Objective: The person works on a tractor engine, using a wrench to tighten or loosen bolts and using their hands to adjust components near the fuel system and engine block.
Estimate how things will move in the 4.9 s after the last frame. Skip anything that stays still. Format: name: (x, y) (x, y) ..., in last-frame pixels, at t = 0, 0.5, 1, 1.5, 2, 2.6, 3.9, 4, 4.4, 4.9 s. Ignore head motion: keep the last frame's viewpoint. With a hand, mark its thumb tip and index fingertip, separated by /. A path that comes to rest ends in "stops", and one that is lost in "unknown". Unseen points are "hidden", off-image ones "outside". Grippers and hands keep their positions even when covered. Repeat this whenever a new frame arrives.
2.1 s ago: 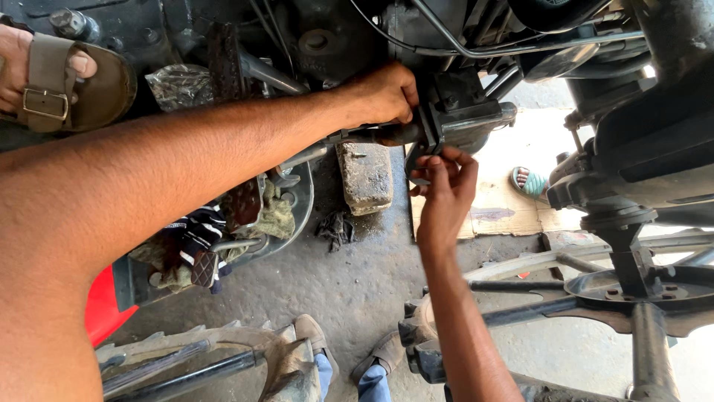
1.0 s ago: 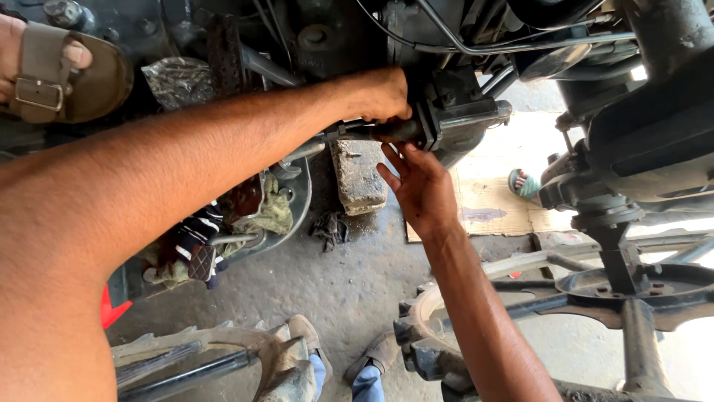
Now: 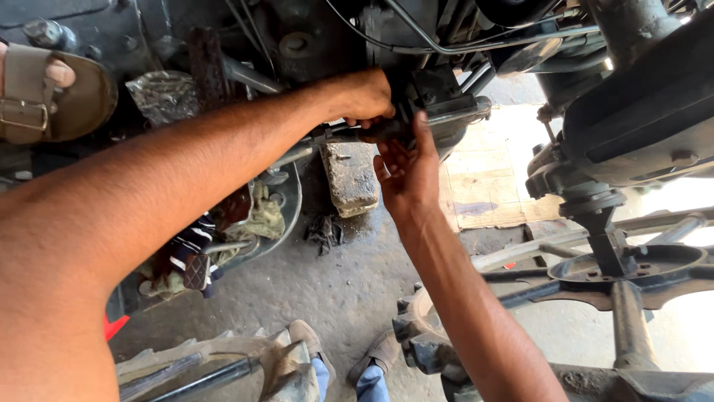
right hand: (427, 115)/(393, 131) (430, 119)/(398, 138) (433, 120)/(400, 139) (433, 120)/(401, 138) (433, 120)/(405, 140) (434, 120)/(405, 140) (436, 116)/(403, 137) stops

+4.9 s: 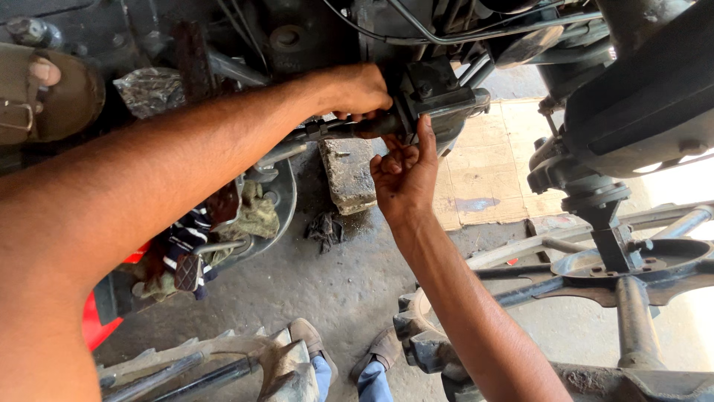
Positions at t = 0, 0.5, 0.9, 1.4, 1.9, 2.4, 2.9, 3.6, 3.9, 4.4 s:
left hand: (389, 107)/(373, 118) (365, 95)/(376, 101) (353, 87)/(348, 86) (340, 123)/(347, 118) (346, 80)/(366, 91) (339, 69)/(363, 97) (341, 68)/(364, 97) (338, 67)/(364, 95) (336, 67)/(362, 91) (339, 70)/(366, 97)
right hand: (431, 121)/(393, 134) (399, 81)/(391, 75) (377, 97)/(372, 88) (372, 72)/(369, 81) (374, 82)/(376, 86) (371, 87)/(372, 90) (371, 90)/(372, 92) (377, 93)/(378, 89) (372, 89)/(375, 80) (379, 95)/(377, 89)

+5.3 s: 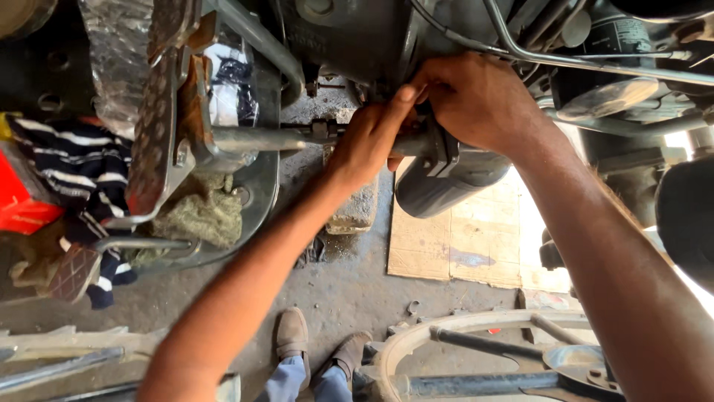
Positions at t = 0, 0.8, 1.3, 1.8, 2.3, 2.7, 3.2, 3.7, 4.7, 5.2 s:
left hand: (403, 90)/(413, 136) (432, 160)/(405, 173) (418, 119)/(418, 157) (416, 105)/(431, 130) (438, 137)/(442, 142) (428, 119)/(439, 139) (417, 118)/(429, 132) (424, 122)/(410, 143) stops
right hand: (434, 86)/(416, 92) (429, 82)/(413, 84) (428, 100)/(419, 105) (435, 106)/(425, 100) (410, 176)/(459, 97) (419, 160)/(454, 102) (426, 159)/(451, 107) stops

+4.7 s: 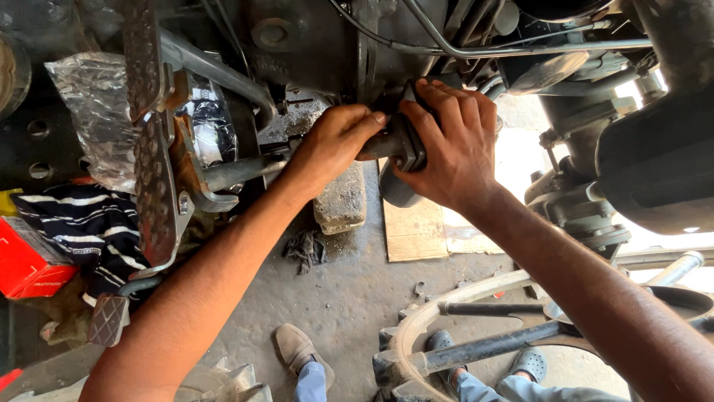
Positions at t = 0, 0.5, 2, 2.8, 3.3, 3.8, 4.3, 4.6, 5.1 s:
left hand: (384, 118)/(380, 138) (384, 116)/(382, 137) (381, 116)/(379, 133) (380, 115)/(377, 134) (379, 112)/(385, 125) (416, 101)/(386, 134) (428, 108)/(396, 138) (437, 107)/(392, 131) (445, 117)/(416, 127)
right hand: (395, 152)/(406, 102) (397, 154)/(407, 101) (395, 153)/(406, 103) (393, 156)/(405, 103) (395, 152)/(424, 88) (442, 96)/(441, 84) (423, 178)/(412, 170) (370, 189)/(362, 181) (392, 180)/(374, 162)

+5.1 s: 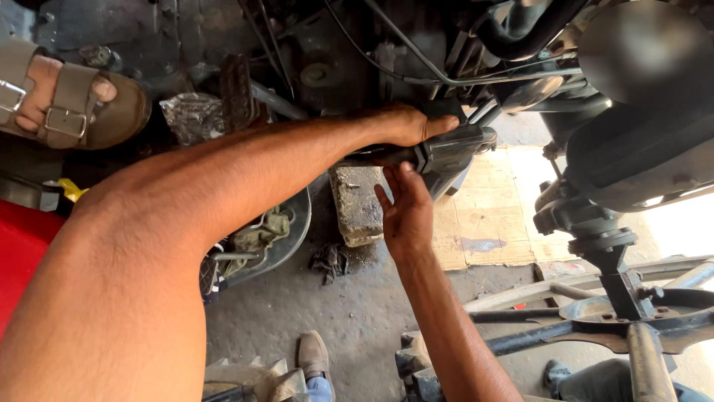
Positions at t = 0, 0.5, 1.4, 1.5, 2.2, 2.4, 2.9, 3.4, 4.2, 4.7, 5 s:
left hand: (453, 124)/(431, 137) (455, 120)/(423, 134) (454, 111)/(422, 127) (455, 107)/(424, 124) (463, 93)/(435, 96) (430, 85)/(405, 101) (401, 122)/(395, 121) stops
right hand: (413, 167)/(399, 158) (401, 173)/(396, 162) (372, 155)/(363, 141) (376, 135)/(362, 126) (372, 115)/(361, 113) (374, 117)/(368, 124) (378, 117)/(370, 126) stops

